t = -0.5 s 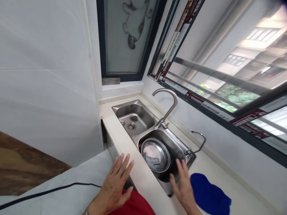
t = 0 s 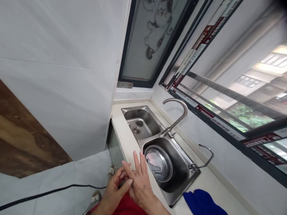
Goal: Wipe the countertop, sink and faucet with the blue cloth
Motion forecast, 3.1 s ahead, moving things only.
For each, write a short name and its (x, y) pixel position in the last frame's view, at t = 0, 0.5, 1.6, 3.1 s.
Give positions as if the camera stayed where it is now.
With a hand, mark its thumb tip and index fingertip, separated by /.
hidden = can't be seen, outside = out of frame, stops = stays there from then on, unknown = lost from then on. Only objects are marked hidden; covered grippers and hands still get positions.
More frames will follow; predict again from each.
left hand: (131, 180)/(131, 166) (125, 179)/(127, 174) (116, 173)/(117, 186) (122, 177)/(124, 187)
right hand: (130, 178)/(124, 163) (125, 182)/(115, 169) (115, 196)/(105, 173) (120, 195)/(108, 172)

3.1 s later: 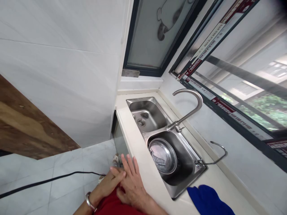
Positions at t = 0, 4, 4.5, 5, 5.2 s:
blue cloth: (209, 201) (219, 176) (210, 188) (192, 198) (182, 198)
right hand: (124, 186)/(111, 166) (214, 165)/(217, 162) (201, 177)/(202, 170) (187, 186)/(185, 182) (175, 189)/(173, 183)

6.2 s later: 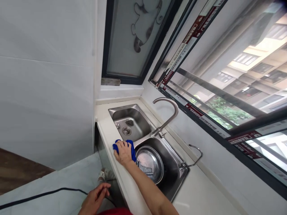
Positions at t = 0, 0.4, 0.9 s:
blue cloth: (125, 149) (136, 176) (154, 205)
left hand: (106, 188)/(110, 188) (109, 188)/(113, 188) (114, 182)/(119, 181)
right hand: (115, 151)/(115, 144) (126, 184)/(124, 172) (145, 214)/(141, 202)

